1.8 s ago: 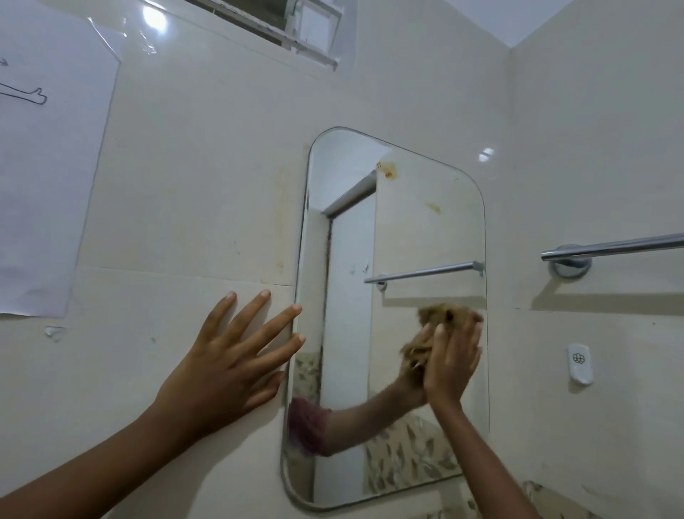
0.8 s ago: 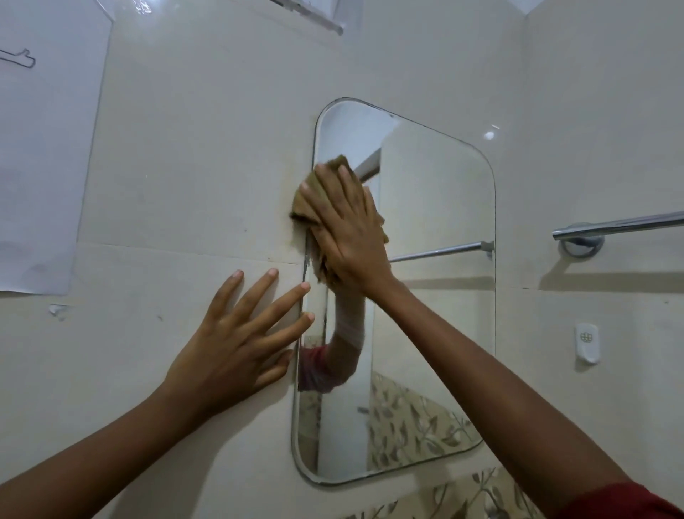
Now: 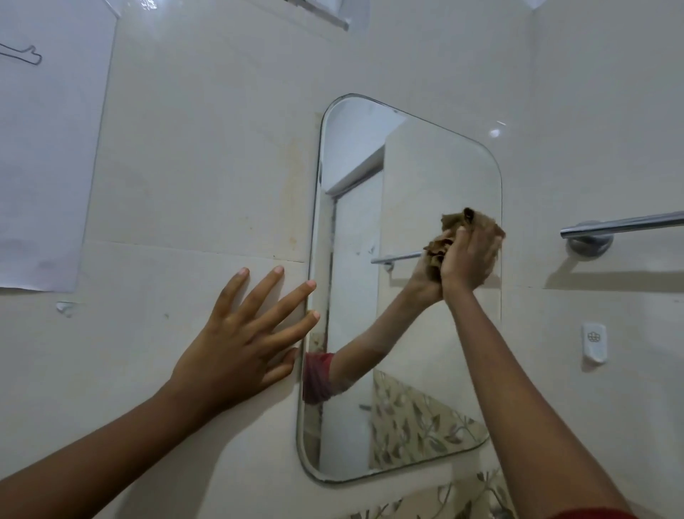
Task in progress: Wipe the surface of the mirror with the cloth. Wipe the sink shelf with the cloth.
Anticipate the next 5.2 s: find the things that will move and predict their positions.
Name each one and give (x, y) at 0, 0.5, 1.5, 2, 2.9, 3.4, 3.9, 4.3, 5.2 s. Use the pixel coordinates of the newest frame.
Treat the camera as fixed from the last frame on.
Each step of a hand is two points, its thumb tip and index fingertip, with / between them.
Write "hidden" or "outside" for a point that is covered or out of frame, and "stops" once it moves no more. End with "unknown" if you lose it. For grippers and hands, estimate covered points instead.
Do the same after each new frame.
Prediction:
tan cleaning cloth: (462, 232) (337, 238) (477, 333) (423, 136) (409, 310) (389, 401) (445, 452) outside outside
left hand: (294, 348)/(306, 306) (294, 346)/(292, 303) (286, 347)/(314, 305) (302, 354)/(316, 302) (304, 360)/(313, 302) (283, 347)/(307, 297) stops
right hand: (465, 227)/(479, 217) (328, 257)/(329, 215) (476, 327)/(490, 321) (416, 133)/(430, 114) (392, 318)/(416, 291) (387, 424)/(392, 378) (447, 452)/(458, 431) (405, 516)/(375, 497) outside

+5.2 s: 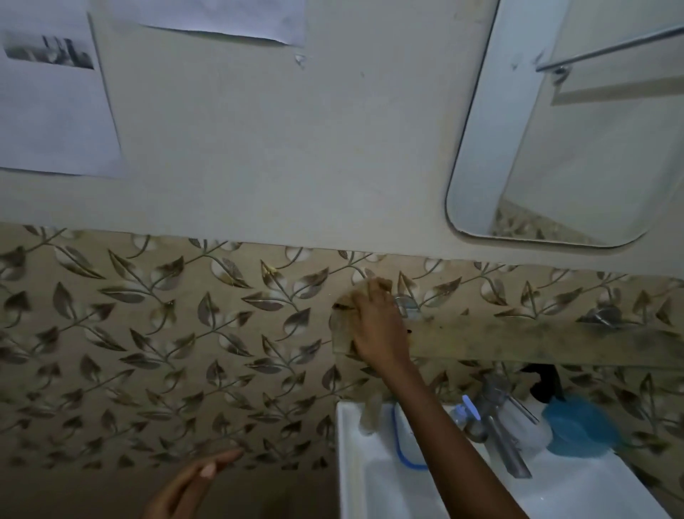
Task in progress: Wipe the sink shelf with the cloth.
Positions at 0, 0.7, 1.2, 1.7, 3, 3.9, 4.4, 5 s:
tan cleaning cloth: (353, 310) (374, 316) (372, 333) (407, 323) (456, 327) (579, 332) (623, 340) (653, 338)
left hand: (236, 449)/(254, 450) (327, 310)/(336, 297) (325, 304)/(342, 294) (319, 305)/(336, 295) (402, 315)/(413, 303) (453, 317)/(464, 308) (480, 312)/(492, 306) (474, 302)/(484, 303)
right hand: (355, 307)/(350, 294) (337, 316)/(334, 304) (354, 354)/(348, 344) (376, 322)/(373, 314) (429, 321)/(426, 308) (549, 322)/(544, 313) (600, 326)/(601, 327) (626, 318)/(636, 323)

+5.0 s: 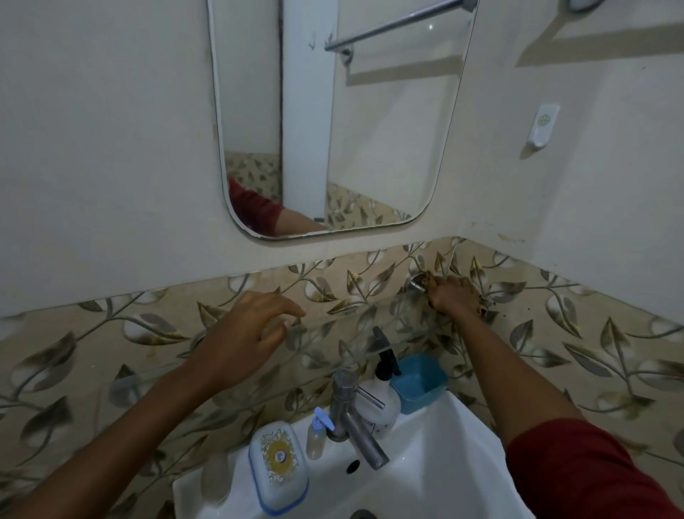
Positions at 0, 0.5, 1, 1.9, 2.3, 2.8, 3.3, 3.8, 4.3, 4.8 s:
tan cleaning cloth: (451, 291) (452, 302) (398, 325) (107, 436) (123, 395) (348, 346) (229, 392) (355, 335) (432, 303) (452, 296)
left hand: (288, 322)/(305, 314) (300, 327)/(319, 328) (283, 324)/(305, 322) (107, 347)/(145, 336) (99, 346)/(133, 335) (111, 334)/(143, 327) (145, 331)/(173, 325) (229, 334)/(254, 331) (299, 311)/(322, 311) (294, 317)/(317, 320)
right hand: (431, 280)/(439, 280) (425, 297)/(444, 293) (383, 320)/(390, 309) (67, 476)/(76, 477) (137, 404)/(124, 388) (350, 334)/(342, 321) (197, 421)/(197, 407) (356, 319)/(354, 311) (430, 301)/(433, 307) (444, 293)/(449, 309)

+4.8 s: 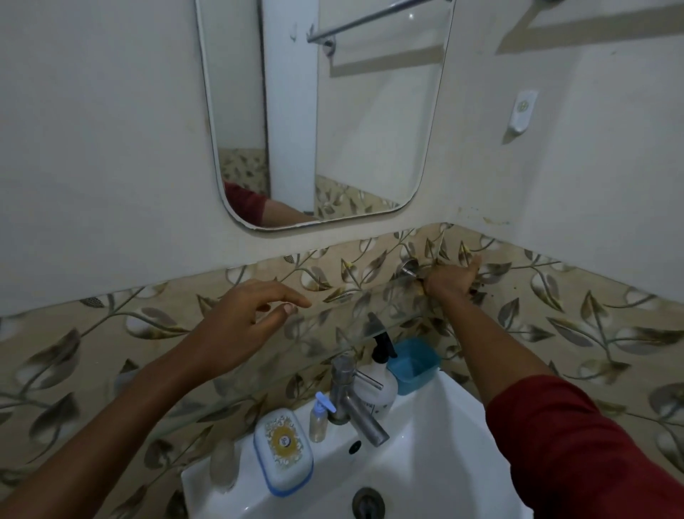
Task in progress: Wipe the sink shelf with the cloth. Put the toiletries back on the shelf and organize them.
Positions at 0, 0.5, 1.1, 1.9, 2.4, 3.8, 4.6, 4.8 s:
tan cleaning cloth: (442, 280) (438, 288) (445, 310) (418, 399) (429, 417) (443, 377) (426, 386) (426, 386)
off-white squeeze bottle: (223, 464) (223, 464) (223, 464) (223, 464) (223, 464) (223, 464) (222, 451) (242, 455)
left hand: (295, 302)/(316, 305) (278, 314)/(301, 315) (292, 330)/(315, 328) (413, 374)/(424, 376) (413, 387)/(417, 394) (366, 409)/(379, 393) (230, 448)/(219, 457) (241, 456)/(237, 459)
right hand: (434, 277)/(440, 293) (441, 285)/(440, 294) (454, 300)/(454, 309) (438, 382)/(459, 334) (446, 413)/(441, 404) (411, 394)/(405, 377) (267, 489)/(297, 433) (261, 487)/(297, 428)

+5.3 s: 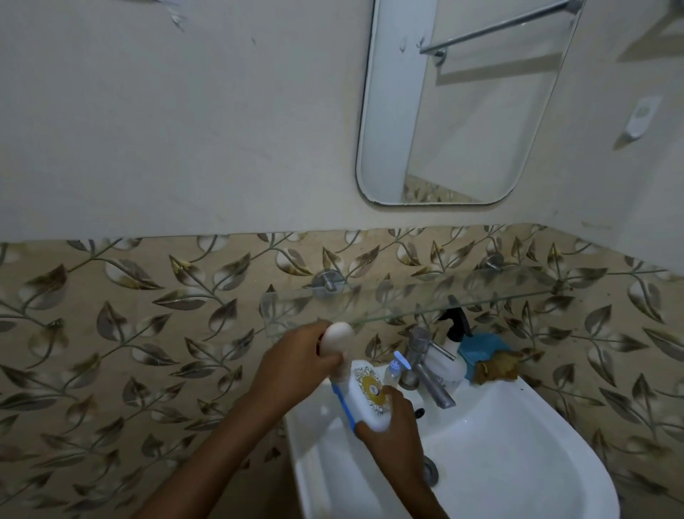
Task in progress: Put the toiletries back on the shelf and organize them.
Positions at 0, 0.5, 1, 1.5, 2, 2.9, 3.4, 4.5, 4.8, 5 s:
off-white squeeze bottle: (338, 349) (319, 271) (321, 269) (298, 268) (295, 270) (292, 275) stops
white and blue soap box: (364, 396) (387, 383) (390, 302) (364, 282) (369, 287) (384, 288) stops
small clear bottle with blue pump: (394, 370) (394, 370) (394, 370) (394, 370) (394, 370) (403, 366) (451, 360) (429, 254) (430, 260) (440, 253)
left hand: (342, 351)/(339, 328) (326, 265)/(317, 247) (331, 273)/(320, 257) (315, 275)/(294, 244) (316, 280)/(278, 227) (396, 363)/(404, 362) (444, 347)/(450, 343) (388, 270)/(394, 263) (407, 273)/(413, 267) (444, 277)/(447, 274)
right hand: (354, 426)/(381, 388) (378, 416)/(405, 369) (386, 329)/(410, 292) (354, 299)/(386, 273) (358, 302)/(394, 272) (420, 372)/(418, 373) (430, 380)/(431, 366) (411, 279)/(417, 273) (432, 271)/(440, 256) (496, 288)/(487, 295)

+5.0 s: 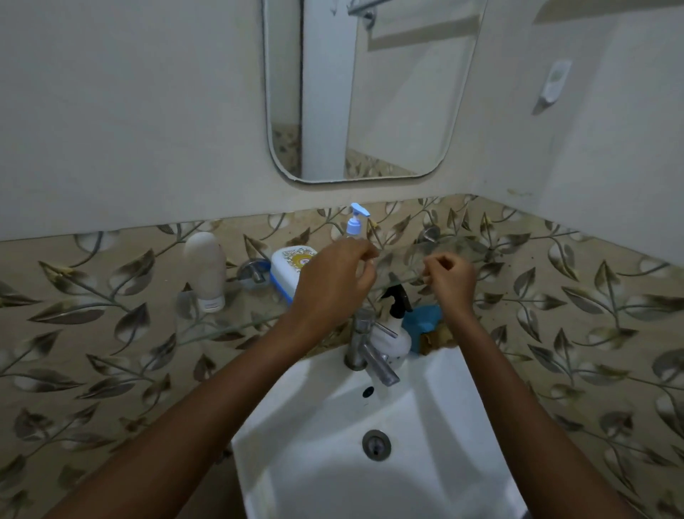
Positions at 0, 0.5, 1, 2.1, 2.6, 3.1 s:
white spray bottle with black trigger: (391, 330) (403, 328) (408, 337) (469, 193) (470, 203) (476, 201)
left hand: (370, 258)/(375, 254) (403, 296)/(407, 298) (400, 301)/(408, 302) (402, 219)/(405, 223) (392, 211)/(397, 215) (386, 199)/(393, 204)
right hand: (428, 263)/(420, 270) (393, 302)/(394, 305) (413, 324)/(416, 318) (483, 163)/(485, 164) (487, 179)/(492, 172) (484, 174)/(486, 168)

